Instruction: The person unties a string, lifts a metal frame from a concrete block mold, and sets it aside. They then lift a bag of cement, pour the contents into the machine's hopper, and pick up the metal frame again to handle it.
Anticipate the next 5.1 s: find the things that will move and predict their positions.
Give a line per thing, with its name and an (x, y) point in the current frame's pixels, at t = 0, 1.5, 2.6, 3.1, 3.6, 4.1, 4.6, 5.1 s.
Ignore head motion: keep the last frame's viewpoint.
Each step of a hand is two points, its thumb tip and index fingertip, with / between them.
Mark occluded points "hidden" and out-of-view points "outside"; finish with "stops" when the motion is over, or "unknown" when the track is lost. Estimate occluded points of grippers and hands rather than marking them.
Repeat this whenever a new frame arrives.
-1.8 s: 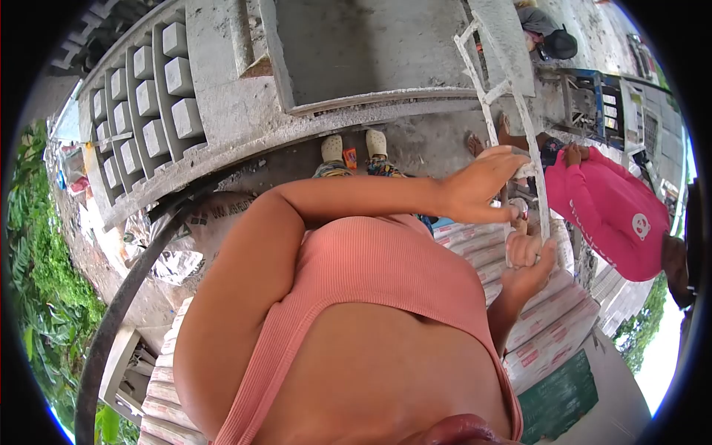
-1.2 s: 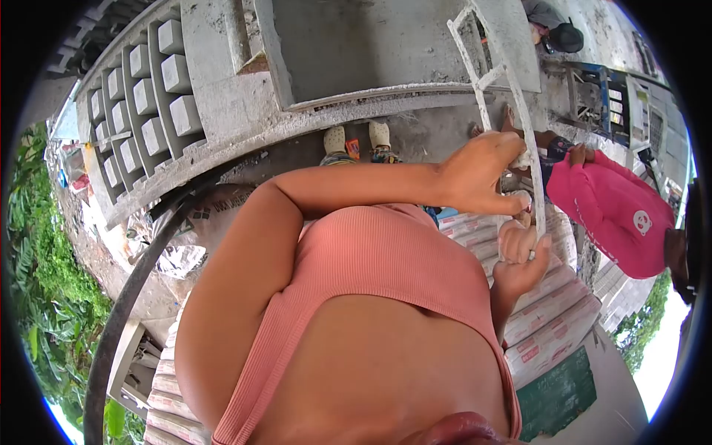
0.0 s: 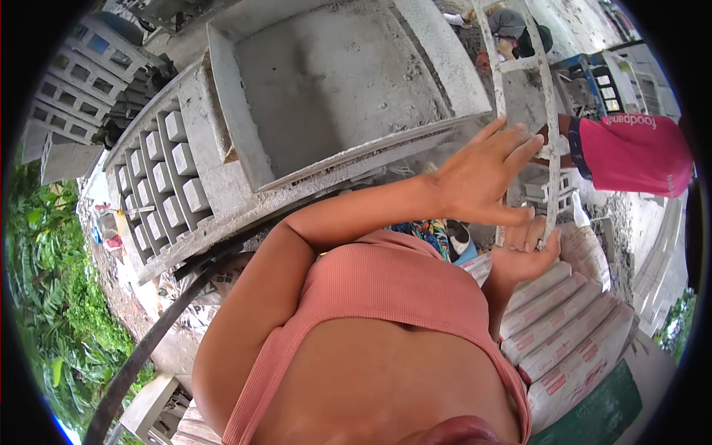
ladder-shaped metal frame: (521, 69) (500, 47) (475, 26) (458, 45) (471, 39) (538, 36) (511, 51) (486, 74)
left hand: (519, 212)/(540, 139) (525, 74)/(508, 66) (520, 62)/(496, 56) (505, 87)/(480, 86) (527, 82)/(508, 70) (557, 71)/(541, 50) (553, 82)/(530, 64) (546, 98)/(514, 89)
right hand: (559, 228)/(535, 248) (516, 73)/(505, 76) (490, 49)/(482, 53) (482, 72)/(471, 79) (493, 73)/(481, 76) (525, 41)/(512, 43) (519, 47)/(507, 55) (506, 72)/(497, 82)

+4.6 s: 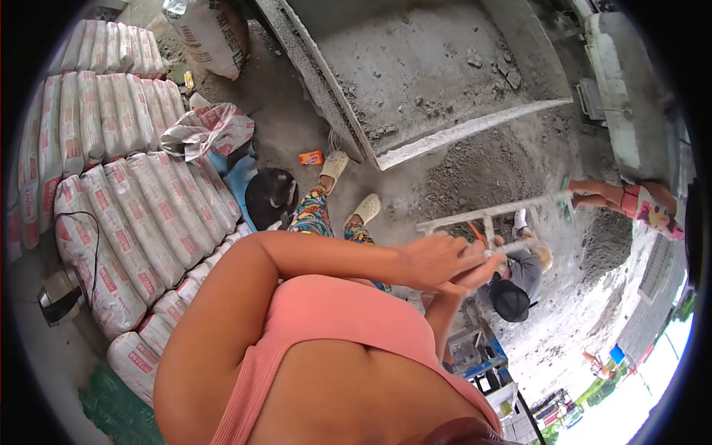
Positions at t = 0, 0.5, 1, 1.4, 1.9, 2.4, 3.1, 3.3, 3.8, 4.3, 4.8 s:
ladder-shaped metal frame: (489, 231) (445, 188) (440, 190) (496, 267) (453, 221) (522, 259) (454, 214) (451, 221) (459, 230) (437, 207) (426, 193)
left hand: (460, 290)/(478, 257) (432, 273)/(435, 230) (406, 285)/(403, 243) (457, 310)/(478, 273) (421, 287)/(421, 268) (443, 320)/(472, 289) (406, 285)/(425, 239) (404, 305)/(439, 260) (392, 307)/(418, 274) (393, 289)/(421, 252) (393, 297)/(422, 262)
right hand: (498, 247)/(483, 231) (457, 222)/(439, 207) (427, 231)/(407, 224) (489, 270)/(479, 253) (446, 247)/(429, 239) (507, 290)/(495, 272) (468, 252)/(447, 226) (477, 267)/(462, 250) (463, 261)/(451, 243) (463, 247)/(453, 231) (465, 250)/(452, 235)

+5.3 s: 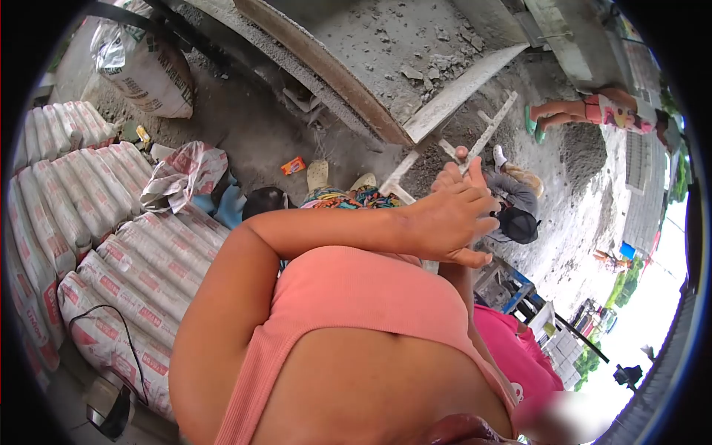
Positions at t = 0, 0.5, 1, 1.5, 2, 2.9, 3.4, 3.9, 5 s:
ladder-shaped metal frame: (454, 150) (474, 160) (492, 161) (536, 157) (568, 154) (560, 5) outside outside outside
left hand: (483, 258)/(488, 222) (450, 234)/(461, 195) (469, 211)/(463, 167) (524, 211)/(526, 189) (557, 180)/(559, 168) (534, 32)/(533, 21) (544, 3)/outside outside outside
right hand: (483, 166)/(472, 166) (483, 181)/(465, 178) (475, 177)/(469, 176) (526, 180)/(521, 171) (569, 174)/(563, 165) (577, 34)/(564, 27) outside outside/(491, 4) outside

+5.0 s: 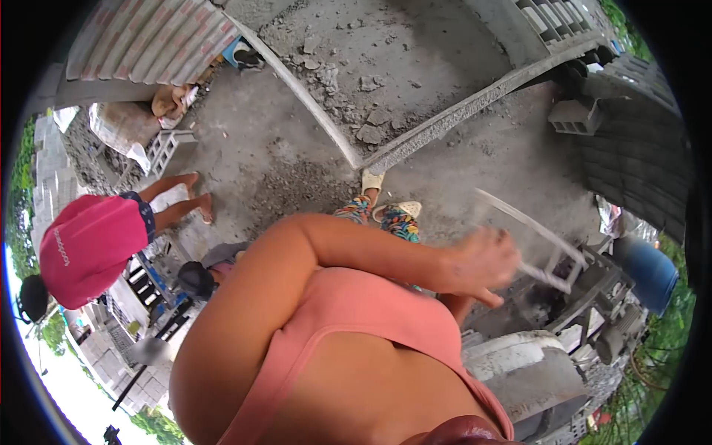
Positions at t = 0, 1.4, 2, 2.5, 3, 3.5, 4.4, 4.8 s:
ladder-shaped metal frame: (530, 243) (443, 161) (468, 187) (502, 230) (462, 204) (428, 184) (435, 166) (476, 187)
left hand: (490, 289)/(502, 242) (490, 278)/(494, 217) (469, 303)/(500, 250) (474, 296)/(494, 247) (455, 307)/(466, 254) (453, 319)/(452, 277) (465, 302)/(466, 254) (476, 281)/(493, 215)
right hand: (494, 244)/(476, 238) (492, 210)/(472, 204) (455, 183)/(441, 203) (438, 180)/(429, 209) (461, 196)/(448, 220) (453, 199)/(437, 219) (473, 179)/(465, 195) (516, 224)/(499, 226)

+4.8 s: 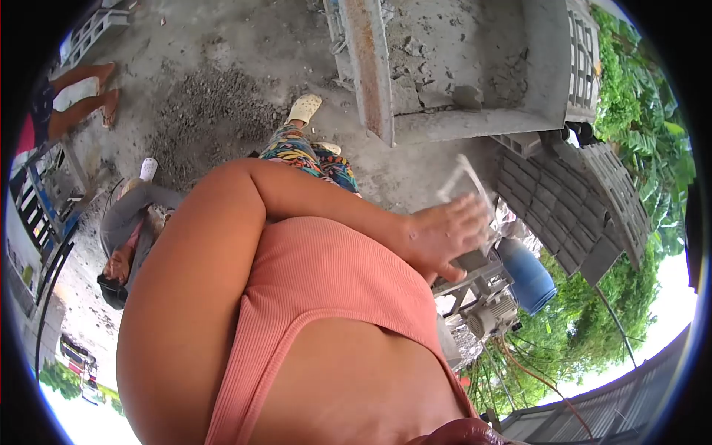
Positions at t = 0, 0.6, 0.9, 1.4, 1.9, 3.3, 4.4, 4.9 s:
ladder-shaped metal frame: (467, 195) (471, 186) (466, 169) (488, 164) (553, 203) (597, 129) (586, 110) (623, 142)
left hand: (457, 276)/(483, 230) (458, 261)/(469, 204) (453, 260)/(470, 214) (476, 239)/(486, 198) (518, 257)/(531, 235) (557, 140)/(545, 127) (568, 149)/(553, 131) (598, 197)/(590, 174)
right hand: (479, 231)/(467, 228) (472, 213)/(459, 212) (469, 205)/(456, 204) (474, 191)/(461, 193) (523, 216)/(514, 217) (589, 157)/(583, 164) (588, 123)/(590, 135) (623, 156)/(619, 167)

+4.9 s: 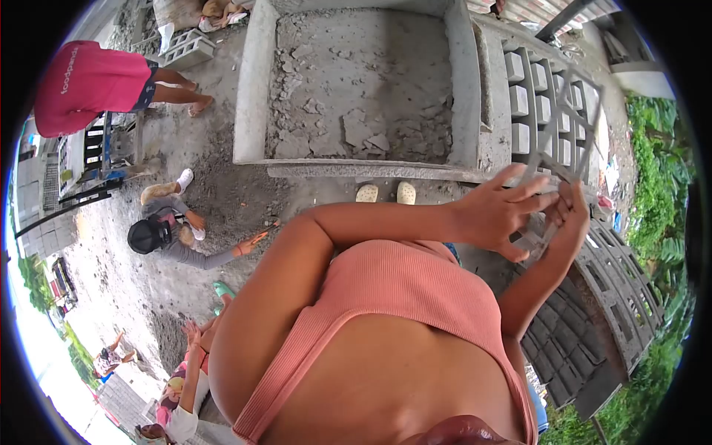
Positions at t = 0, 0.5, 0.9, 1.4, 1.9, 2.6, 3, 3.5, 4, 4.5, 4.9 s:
ladder-shaped metal frame: (562, 150) (504, 131) (577, 161) (617, 210) (517, 153) (526, 150) (525, 148) (533, 149) (531, 138) (510, 148) (322, 121)
left hand: (526, 250)/(512, 217) (501, 242)/(474, 232) (548, 250)/(511, 233) (565, 280)/(532, 245) (558, 237)/(507, 232) (555, 183)/(542, 173) (556, 184)/(532, 175) (556, 187)/(533, 178) (556, 181)/(529, 170) (539, 108)/(538, 99) (284, 42)/(284, 91)
right hand: (577, 181)/(571, 200) (521, 160)/(522, 171) (572, 178)/(570, 187) (607, 219)/(597, 219) (557, 180)/(519, 171) (549, 206)/(540, 218) (554, 218)/(545, 213) (556, 226)/(544, 205) (546, 215)/(534, 197) (513, 208)/(505, 184) (437, 185)/(455, 141)

